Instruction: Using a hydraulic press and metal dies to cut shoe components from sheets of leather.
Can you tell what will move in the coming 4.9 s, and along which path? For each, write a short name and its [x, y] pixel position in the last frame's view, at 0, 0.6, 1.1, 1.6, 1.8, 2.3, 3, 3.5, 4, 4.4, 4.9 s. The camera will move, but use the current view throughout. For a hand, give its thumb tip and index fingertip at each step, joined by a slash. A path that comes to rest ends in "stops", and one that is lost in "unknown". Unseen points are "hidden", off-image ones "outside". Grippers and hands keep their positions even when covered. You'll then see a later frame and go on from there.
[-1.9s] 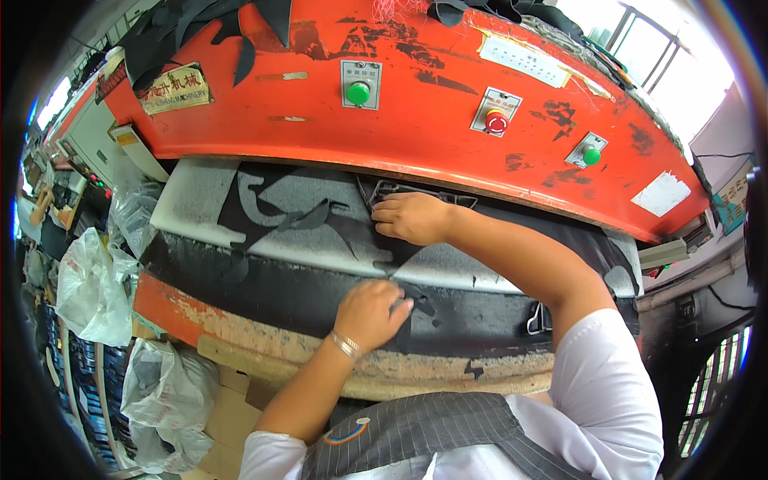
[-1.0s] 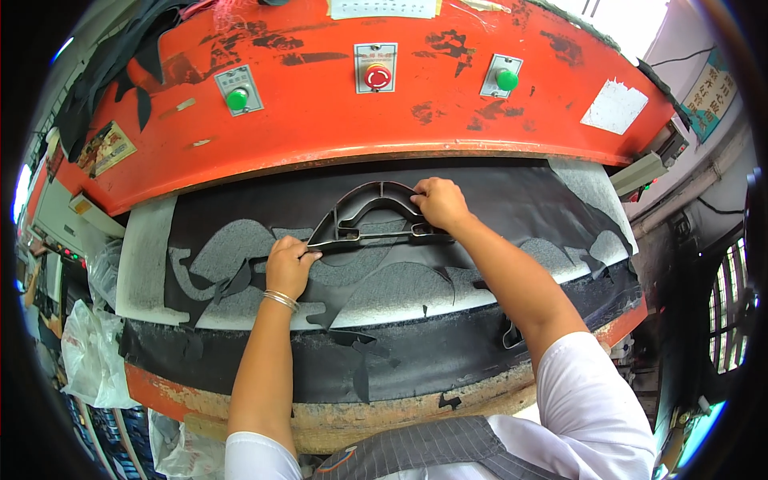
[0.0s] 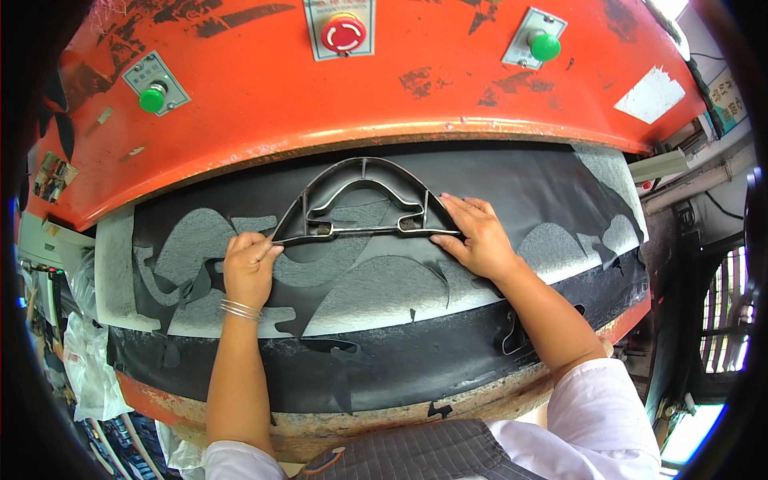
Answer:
large arch-shaped metal cutting die: [364, 206] [379, 220] [379, 220] [379, 220] [379, 220] [389, 244] [594, 316] [510, 211] [501, 204] [498, 204] [534, 203]
left hand: [278, 249]/[272, 246] [200, 217]/[198, 213] [293, 350]/[280, 359] [379, 406]/[370, 406] [384, 418]/[374, 416] [362, 400]/[350, 387] [482, 319]/[527, 272] [464, 255]/[454, 237] [468, 249]/[453, 227] [472, 252]/[458, 238] [299, 223]/[302, 224]
right hand: [436, 239]/[444, 199] [522, 148]/[540, 133] [436, 338]/[444, 301] [418, 408]/[410, 389] [414, 376]/[401, 337] [409, 249]/[411, 200] [519, 370]/[537, 292] [532, 247]/[513, 214] [518, 241]/[523, 189] [521, 243]/[525, 192] [560, 215]/[590, 158]

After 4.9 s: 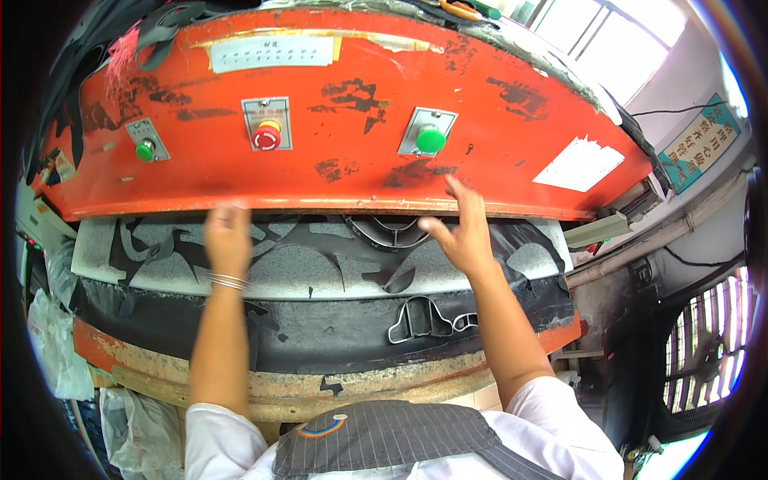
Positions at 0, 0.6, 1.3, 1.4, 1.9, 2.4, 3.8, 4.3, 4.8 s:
large arch-shaped metal cutting die: [390, 229] [390, 229] [390, 229] [390, 229] [427, 231] [429, 213] [425, 213] hidden hidden
left hand: [241, 200]/[243, 204] [295, 304]/[288, 307] [349, 361]/[336, 362] [361, 347]/[352, 343] [380, 296]/[374, 277] [370, 249]/[359, 228] [359, 231]/[351, 217] [117, 150]/[93, 172] [300, 297]/[293, 295]
right hand: [421, 221]/[450, 178] [377, 329]/[382, 289] [411, 336]/[408, 326] [400, 285]/[392, 276] [403, 223]/[393, 219] [462, 204]/[461, 202] [464, 243]/[477, 210] [430, 153]/[450, 136] [419, 342]/[420, 307]

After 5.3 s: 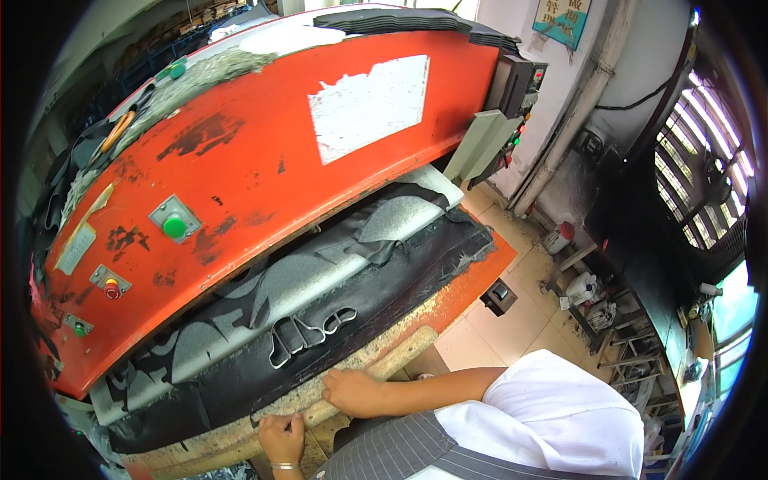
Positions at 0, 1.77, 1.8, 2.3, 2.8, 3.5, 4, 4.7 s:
left hand: [295, 417]/[291, 420] [329, 267]/[324, 259] [329, 268]/[321, 259] [336, 272]/[328, 262] [337, 271]/[330, 262] [303, 287]/[294, 269] [99, 355]/[85, 353] [298, 338]/[293, 325]
right hand: [338, 403]/[333, 394] [397, 260]/[375, 236] [398, 254]/[376, 232] [399, 240]/[375, 210] [404, 233]/[397, 208] [393, 238]/[397, 204] [178, 268]/[179, 250] [363, 373]/[354, 352]

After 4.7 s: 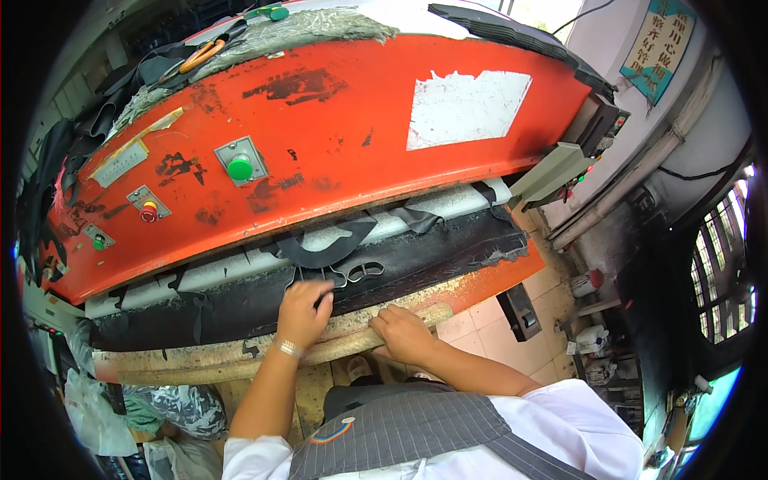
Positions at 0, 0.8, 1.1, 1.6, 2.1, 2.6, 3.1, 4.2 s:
large arch-shaped metal cutting die: hidden [415, 211] [411, 214] [438, 289] [441, 330] [504, 259] [290, 456] [264, 409]
stack of cut black leather pieces: [322, 250] [423, 360] [388, 326] [483, 350] [414, 394] outside outside outside
left hand: [326, 298]/[326, 284] [401, 363]/[399, 357] [376, 329]/[368, 309] [466, 308]/[449, 294] [385, 387]/[406, 388] outside outside unknown
right hand: [377, 352]/[376, 328] [395, 250]/[399, 222] [419, 244]/[422, 223] [463, 340]/[458, 325] [480, 372]/[465, 370] [511, 312]/[510, 301] outside/[325, 459] outside

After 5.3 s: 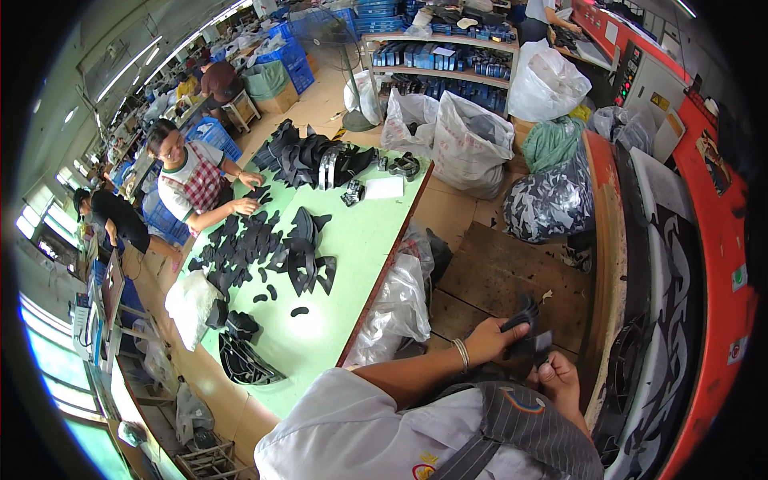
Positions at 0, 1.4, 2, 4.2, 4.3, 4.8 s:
large arch-shaped metal cutting die: [624, 360] [624, 360] [624, 360] [624, 360] [624, 360] [646, 332]
small oval metal cutting die: [592, 468] [592, 468] [592, 468] [592, 468] [592, 468] [598, 452]
stack of cut black leather pieces: [526, 334] [514, 364] [514, 374] hidden hidden hidden
left hand: [526, 326]/[519, 339] [518, 363]/[509, 350] [522, 370]/[522, 381] [522, 240]/[521, 236] [586, 275]/[587, 271] [631, 346]/[637, 337]
right hand: [545, 362]/[544, 370] [520, 395]/[518, 386] [566, 348]/[525, 371] [589, 364]/[579, 369] [603, 384]/[596, 389] [588, 455]/[600, 456]

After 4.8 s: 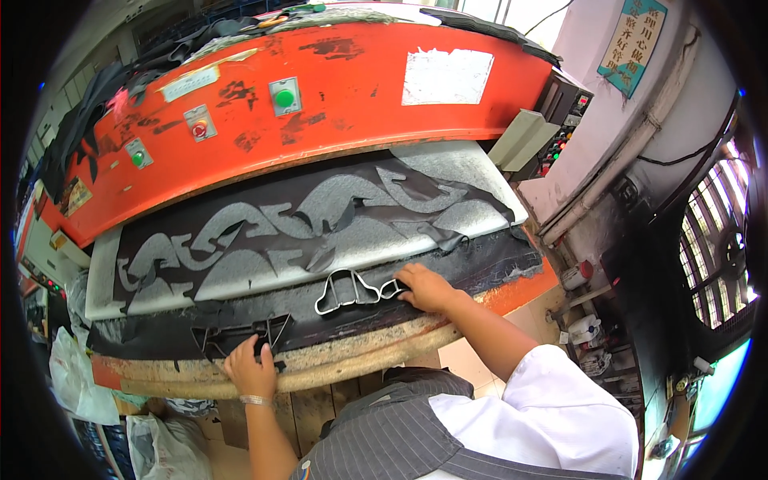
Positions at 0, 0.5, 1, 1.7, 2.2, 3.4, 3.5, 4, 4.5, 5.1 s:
large arch-shaped metal cutting die: [240, 340] [240, 336] [237, 339] [238, 318] stops
small oval metal cutting die: [394, 288] [393, 206] [389, 205] hidden hidden [478, 183] [479, 183] [467, 172] hidden hidden
left hand: [263, 350]/[251, 340] [259, 352]/[249, 344] [258, 353]/[246, 343] [121, 198]/[129, 206] [314, 299]/[311, 303] [324, 356]/[316, 363] [327, 353]/[319, 360] [317, 339]/[313, 343] [172, 238]/[164, 234] [247, 272]/[247, 271]
right hand: [402, 295]/[397, 272] [396, 219]/[397, 199] [396, 219]/[395, 194] [281, 152]/[297, 143] [373, 307]/[372, 283] [475, 190]/[479, 173] [477, 191]/[482, 174] [465, 180]/[469, 164] [348, 164]/[360, 138] [283, 201]/[289, 178]

